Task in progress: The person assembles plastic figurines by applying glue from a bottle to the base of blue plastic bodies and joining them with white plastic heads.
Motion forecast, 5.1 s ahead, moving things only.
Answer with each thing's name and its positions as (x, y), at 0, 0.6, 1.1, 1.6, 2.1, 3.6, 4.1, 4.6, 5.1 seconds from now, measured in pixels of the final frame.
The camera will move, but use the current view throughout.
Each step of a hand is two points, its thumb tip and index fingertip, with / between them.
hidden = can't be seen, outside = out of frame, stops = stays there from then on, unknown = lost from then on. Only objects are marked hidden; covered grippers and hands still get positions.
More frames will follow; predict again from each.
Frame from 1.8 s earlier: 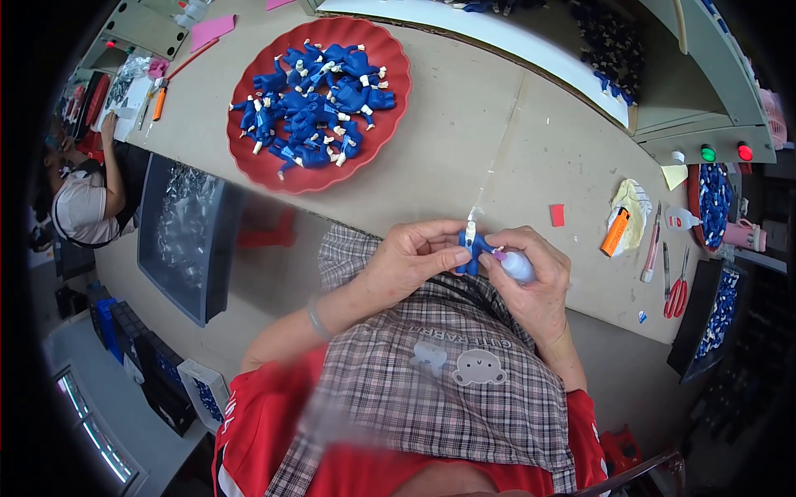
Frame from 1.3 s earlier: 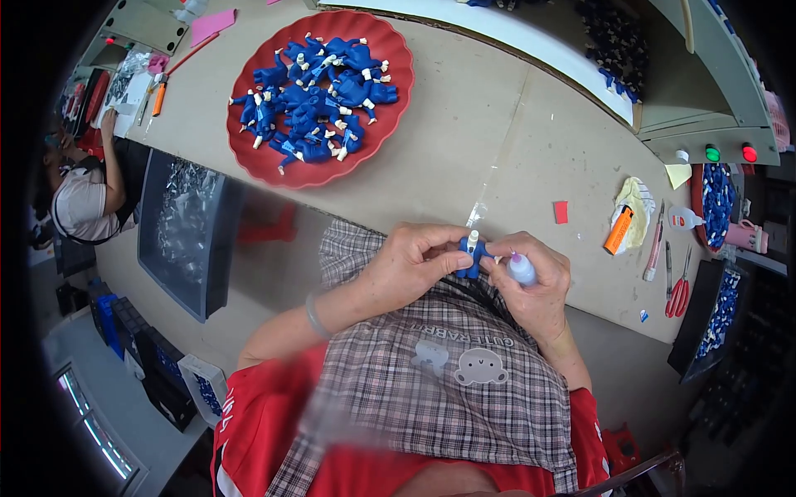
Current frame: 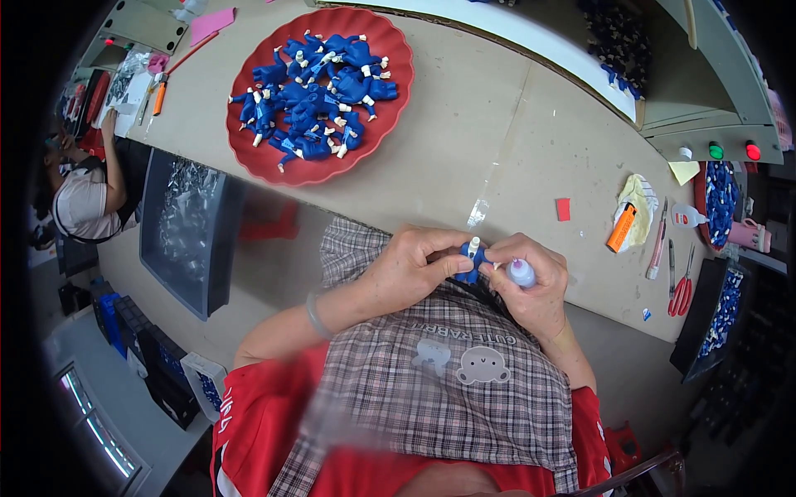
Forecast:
small glue bottle with purple nozzle: (520, 271) (520, 271) (522, 255) (557, 241) (552, 234) (543, 235) (542, 229) (654, 201) (687, 217)
blue plastic figurine body: (470, 261) (470, 261) (473, 252) (464, 250) (476, 248) (476, 251) (483, 249) (475, 249) (484, 246)
crumpled yellow and white cloth: (636, 209) (636, 209) (636, 209) (636, 209) (636, 209) (636, 209) (636, 209) (636, 209) (667, 192)
left hand: (468, 261)/(474, 244) (469, 261)/(477, 243) (469, 252)/(482, 239) (458, 236)/(500, 221) (468, 241)/(493, 226) (465, 245)/(487, 220) (477, 248)/(496, 223) (468, 247)/(483, 219) (473, 242)/(492, 217)
right hand: (482, 266)/(492, 258) (483, 266)/(492, 257) (486, 256)/(496, 235) (525, 240)/(527, 217) (522, 234)/(520, 214) (526, 239)/(538, 212) (503, 231)/(517, 211) (645, 195)/(655, 186) (674, 200)/(685, 199)

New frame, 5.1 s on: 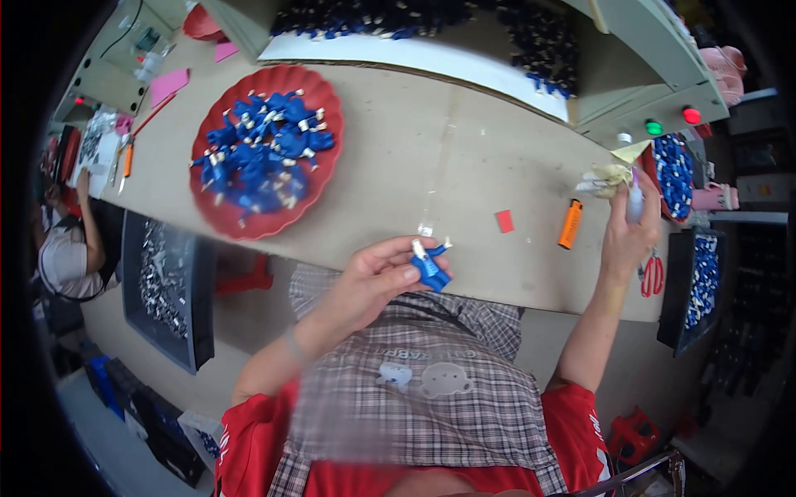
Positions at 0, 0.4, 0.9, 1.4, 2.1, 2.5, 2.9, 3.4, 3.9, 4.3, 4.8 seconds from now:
small glue bottle with purple nozzle: (634, 199) (503, 255) (466, 260) (462, 274) (621, 210) (490, 259) (477, 263) (489, 245) (508, 250) (496, 268) (494, 270)
crumpled yellow and white cloth: (604, 180) (457, 255) (444, 280) (446, 284) (591, 210) (583, 192) stops
right hand: (617, 186)/(628, 182) (470, 246)/(483, 233) (445, 257)/(448, 244) (446, 269)/(450, 252) (611, 200)/(624, 192) (456, 260)/(467, 244) (446, 262)/(453, 256) (484, 251)/(487, 228) (504, 254)/(520, 217) (500, 273)/(515, 232) (493, 277)/(511, 235)

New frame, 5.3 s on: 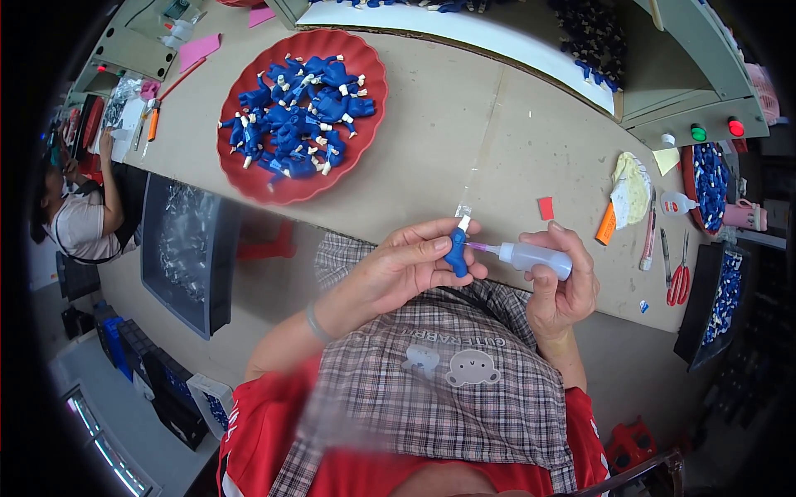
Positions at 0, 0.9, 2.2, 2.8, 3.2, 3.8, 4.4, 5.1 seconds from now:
left hand: (445, 236)/(475, 226) (448, 236)/(476, 227) (444, 229)/(466, 213) (445, 228)/(465, 211) (443, 228)/(464, 212) (445, 232)/(470, 218) unknown
right hand: (529, 266)/(552, 224) (527, 263)/(554, 227) (513, 269)/(547, 234) (507, 269)/(541, 233) (507, 265)/(540, 230) stops

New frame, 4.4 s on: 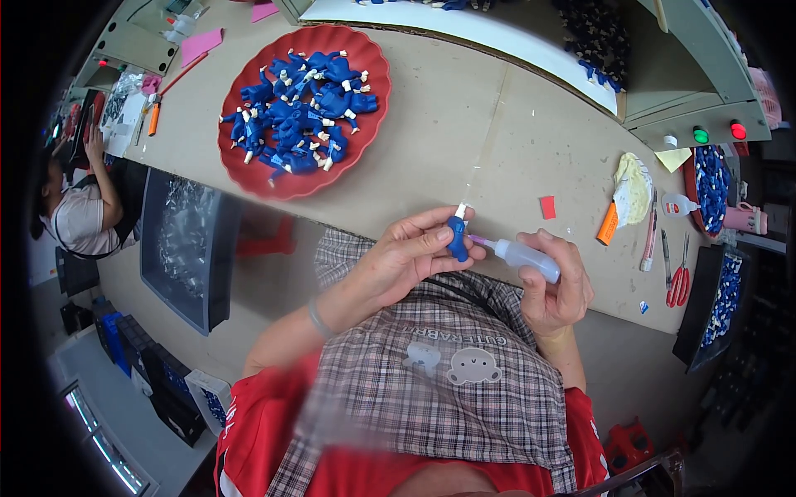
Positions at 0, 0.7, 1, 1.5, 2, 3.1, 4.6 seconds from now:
small glue bottle with purple nozzle: (525, 257) (522, 256) (552, 224) (498, 119) (381, 5) (372, 10) (515, 256)
blue plastic figurine body: (457, 240) (458, 239) (459, 236) (424, 222) (419, 227) (428, 230) (449, 237)
right hand: (512, 265)/(543, 230) (511, 261)/(540, 228) (545, 225)/(565, 202) (470, 125)/(481, 115) (382, 11)/(378, 1) (376, 14)/(370, 10) (477, 243)/(479, 232)

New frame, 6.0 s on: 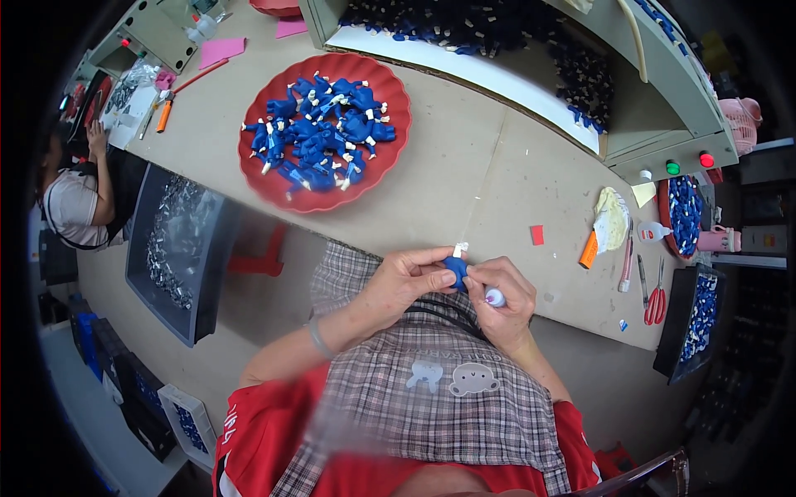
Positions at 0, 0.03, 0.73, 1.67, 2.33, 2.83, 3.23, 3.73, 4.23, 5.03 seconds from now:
small glue bottle with purple nozzle: (495, 297) (494, 296) hidden (477, 316) (518, 296) (533, 274) (533, 264) (526, 259) (517, 260) (518, 263)
blue plastic figurine body: (456, 272) (457, 271) (458, 271) (446, 264) (436, 273) (417, 243) hidden hidden hidden hidden
small blue figurine arm: hidden hidden hidden (461, 253) (453, 253) (427, 221) hidden hidden hidden hidden
left hand: (449, 274)/(461, 254) (449, 274)/(461, 254) (453, 274)/(464, 253) (442, 258)/(461, 246) (419, 253)/(442, 258) (404, 226)/(431, 218) (308, 123)/(322, 106) (339, 169)/(356, 154) (435, 80)/(454, 61) (539, 53)/(552, 41)

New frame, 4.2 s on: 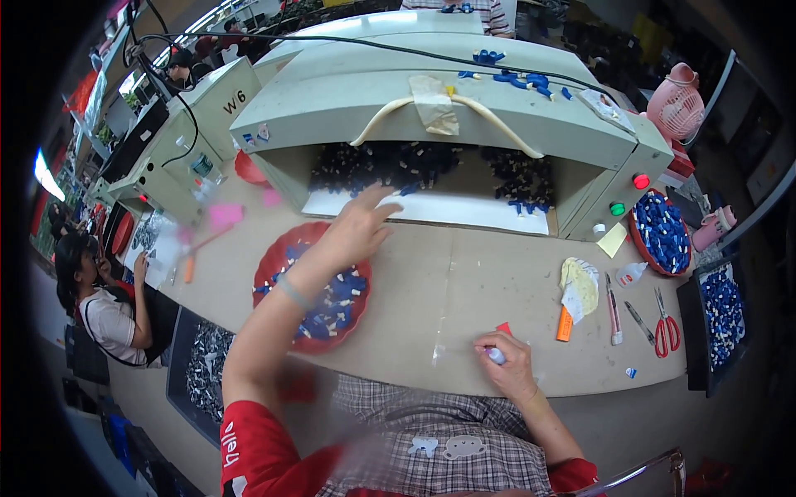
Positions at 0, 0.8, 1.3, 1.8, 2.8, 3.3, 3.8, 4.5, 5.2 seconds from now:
small glue bottle with purple nozzle: (495, 355) (497, 358) (495, 357) (505, 350) (521, 342) (514, 359) (506, 367) stops
blue plastic figurine body: hidden hidden hidden (469, 218) (445, 356) (444, 371) stops
left hand: (386, 227)/(397, 206) (481, 155)/(488, 138) (462, 183)/(471, 172) (473, 214)/(480, 204) (435, 351)/(447, 344) (437, 364)/(451, 353) (442, 368)/(458, 357) stops
right hand: (480, 350)/(481, 343) (479, 352)/(481, 346) (479, 354)/(481, 345) (484, 348)/(493, 327) (521, 342)/(528, 325) (523, 357)/(528, 333) (513, 373)/(521, 345) (512, 374)/(521, 348) (506, 375)/(518, 352)

